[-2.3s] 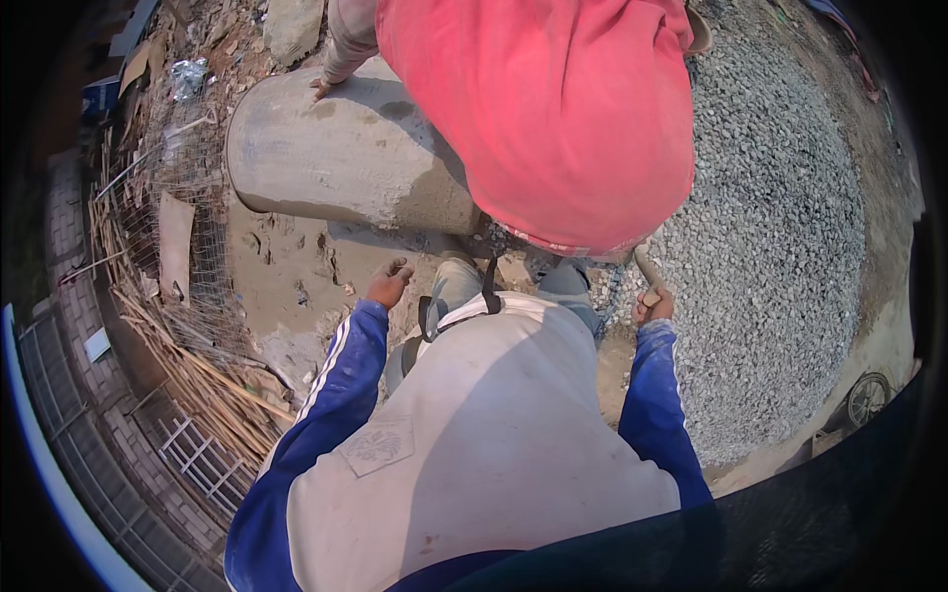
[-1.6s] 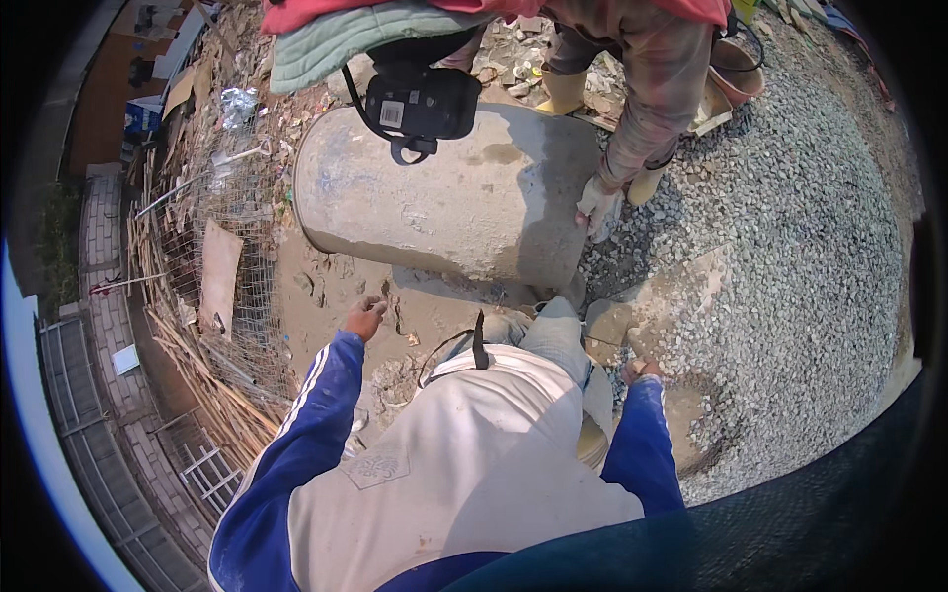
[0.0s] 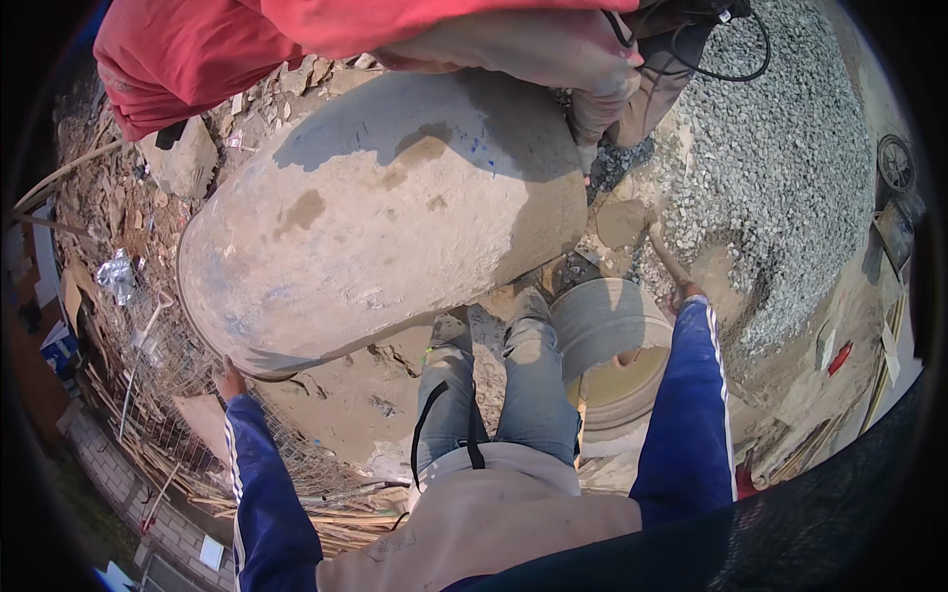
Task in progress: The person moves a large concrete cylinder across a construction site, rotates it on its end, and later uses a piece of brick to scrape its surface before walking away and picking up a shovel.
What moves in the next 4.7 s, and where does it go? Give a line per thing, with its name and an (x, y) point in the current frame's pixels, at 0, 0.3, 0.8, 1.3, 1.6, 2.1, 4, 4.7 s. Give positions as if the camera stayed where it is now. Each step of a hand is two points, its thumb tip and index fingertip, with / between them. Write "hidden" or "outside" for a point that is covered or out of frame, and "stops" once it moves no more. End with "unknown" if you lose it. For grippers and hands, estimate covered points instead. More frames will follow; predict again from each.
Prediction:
large cement-coated cylindrical drum: (388, 222) (383, 221) (347, 232) (340, 239) (335, 243) (346, 226) (192, 394) (164, 394)
short wooden-handled hoe: (655, 244) (647, 243) (629, 242) stops
left hand: (228, 356)/(217, 365) (227, 365)/(223, 366) (212, 344)/(222, 342) (221, 335)/(237, 339) (223, 334)/(239, 341) (223, 319)/(239, 322) (223, 527)/(224, 512) (306, 519)/(301, 515)
right hand: (676, 275)/(676, 278) (666, 195)/(678, 193) (584, 114)/(596, 114) (549, 127)/(570, 120) (513, 149)/(538, 137) (475, 155)/(503, 134) (193, 519)/(165, 522) (161, 505)/(145, 502)

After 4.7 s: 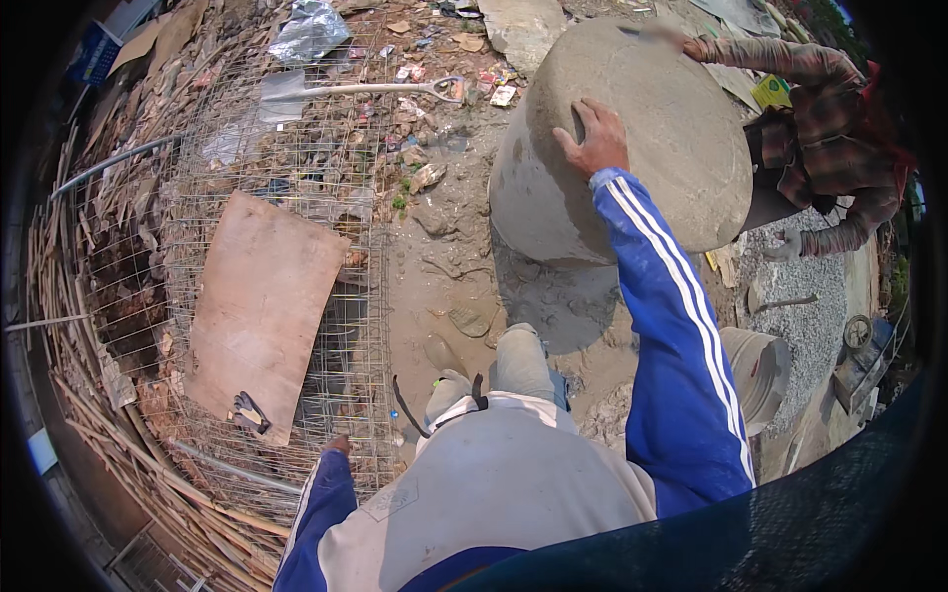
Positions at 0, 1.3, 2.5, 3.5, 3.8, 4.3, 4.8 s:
left hand: (354, 443)/(347, 436) (564, 113)/(521, 99) (561, 114)/(519, 97) (565, 104)/(524, 90) (549, 109)/(509, 96) (567, 106)/(528, 88) (570, 105)/(530, 85)

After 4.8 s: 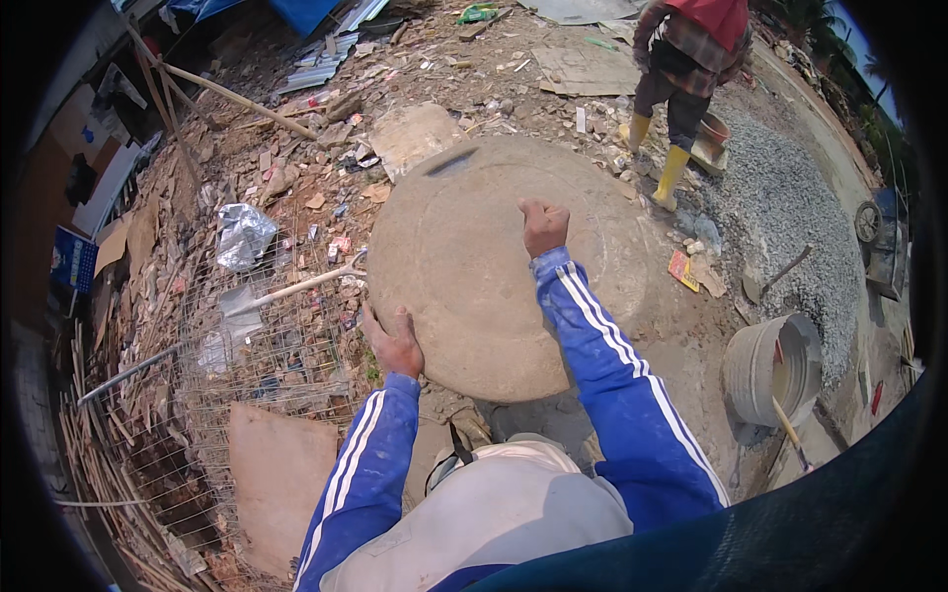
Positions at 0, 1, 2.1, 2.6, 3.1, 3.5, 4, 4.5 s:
left hand: (402, 310)/(367, 304) (411, 322)/(365, 306) (617, 173)/(591, 142) (629, 80)/(606, 69) (593, 173)/(581, 182) (570, 155)/(568, 168) (479, 69)/(478, 77) (455, 38)/(455, 45)
right hand: (525, 200)/(534, 223) (561, 576)/(564, 570) (712, 377)/(709, 383) (741, 264)/(739, 270) (715, 179)/(716, 183) (635, 66)/(635, 70) (604, 73)/(606, 77) (535, 29)/(536, 31)

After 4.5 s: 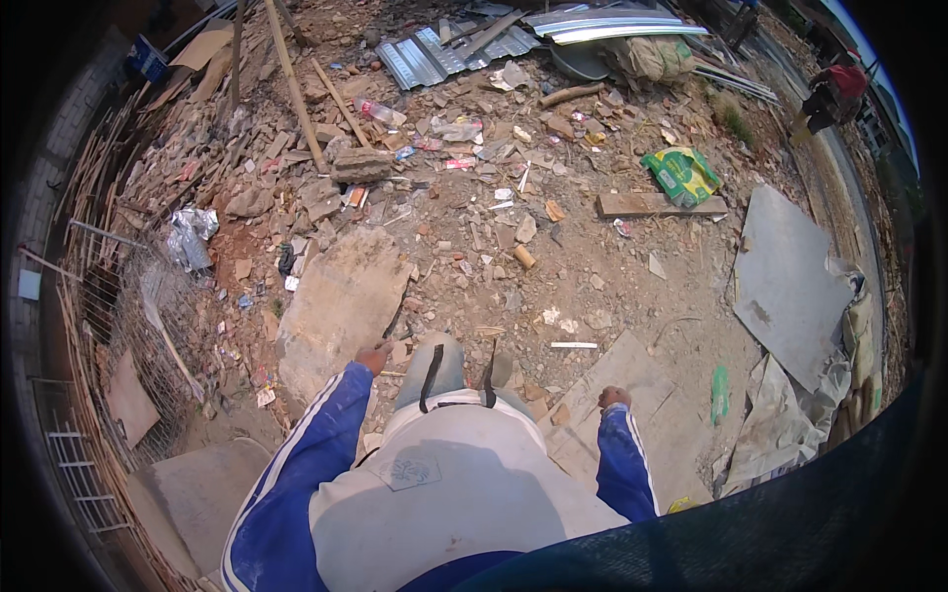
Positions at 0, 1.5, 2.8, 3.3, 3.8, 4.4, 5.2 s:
left hand: (403, 345)/(401, 347) (399, 145)/(397, 157) (395, 56)/(396, 63) (391, 51)/(392, 58) (423, 10)/(416, 18) (481, 99)/(487, 101) (454, 112)/(457, 117)
right hand: (618, 396)/(616, 397) (560, 170)/(564, 174) (507, 39)/(507, 43) (499, 48)/(504, 53) (497, 28)/(500, 31) (422, 37)/(426, 38) (420, 58)/(420, 60)

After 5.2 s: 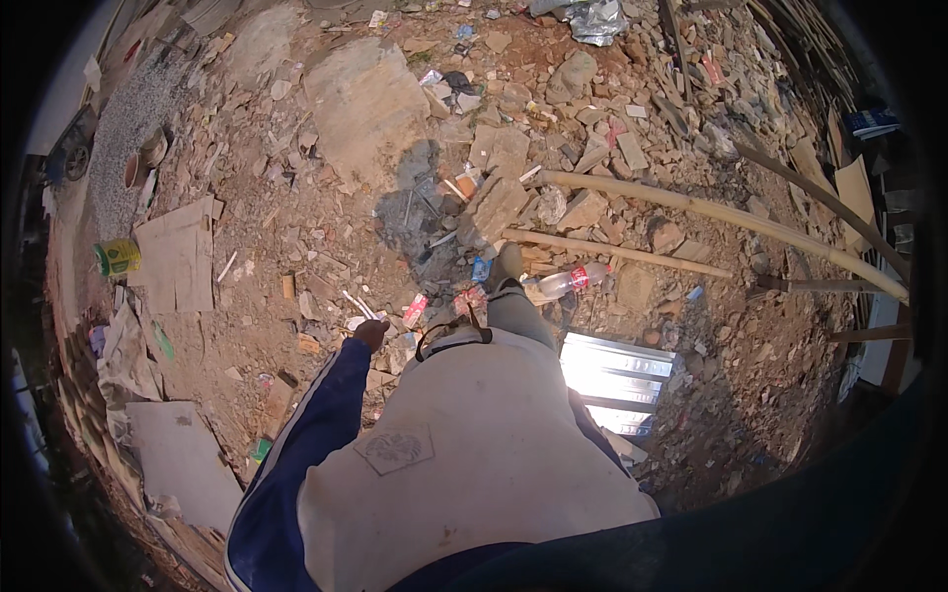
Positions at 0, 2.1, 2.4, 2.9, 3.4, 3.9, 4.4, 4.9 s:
left hand: (385, 329)/(384, 328) (211, 163)/(215, 169) (183, 120)/(187, 125) (201, 132)/(203, 137) (208, 23)/(209, 25) outside outside outside
right hand: (557, 388)/(561, 387) (334, 75)/(334, 80) outside (262, 27)/(262, 30) (267, 7)/(270, 8) outside outside outside

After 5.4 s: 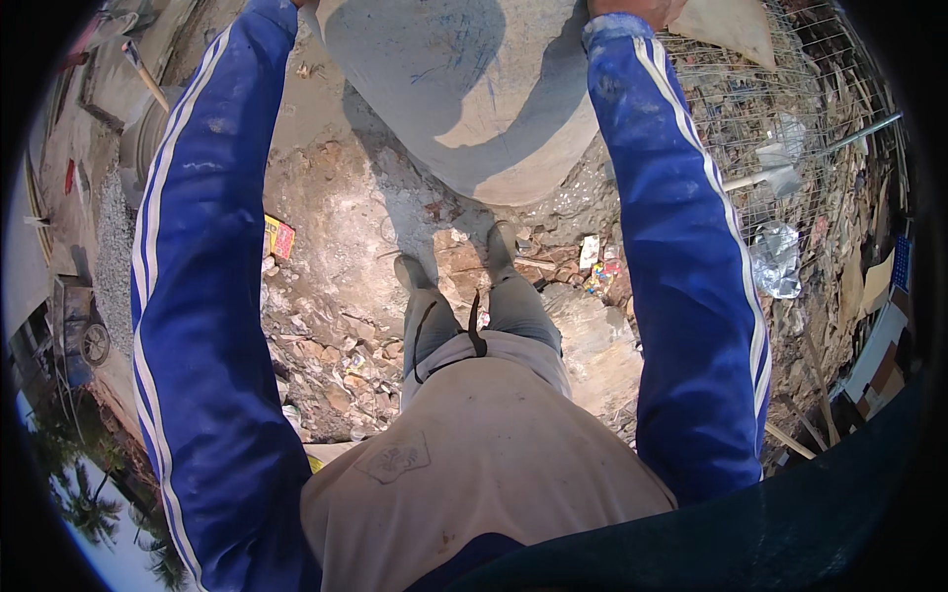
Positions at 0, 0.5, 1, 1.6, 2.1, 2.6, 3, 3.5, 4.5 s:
large cement-coated cylindrical drum: (459, 81) (452, 49) (469, 34) (382, 72) (356, 101) (402, 119) (444, 105) (496, 128) (537, 238)
left hand: outside (256, 1)/outside (273, 43)/(253, 31) (218, 220)/(224, 201) (231, 299)/(240, 273) (287, 334)/(301, 309) (214, 239)/(233, 216) (235, 259)/(255, 236) (370, 420)/(376, 391)
right hand: outside outside outside (528, 96)/(575, 67) outside outside outside (626, 4)/(633, 17) (668, 289)/(711, 229)

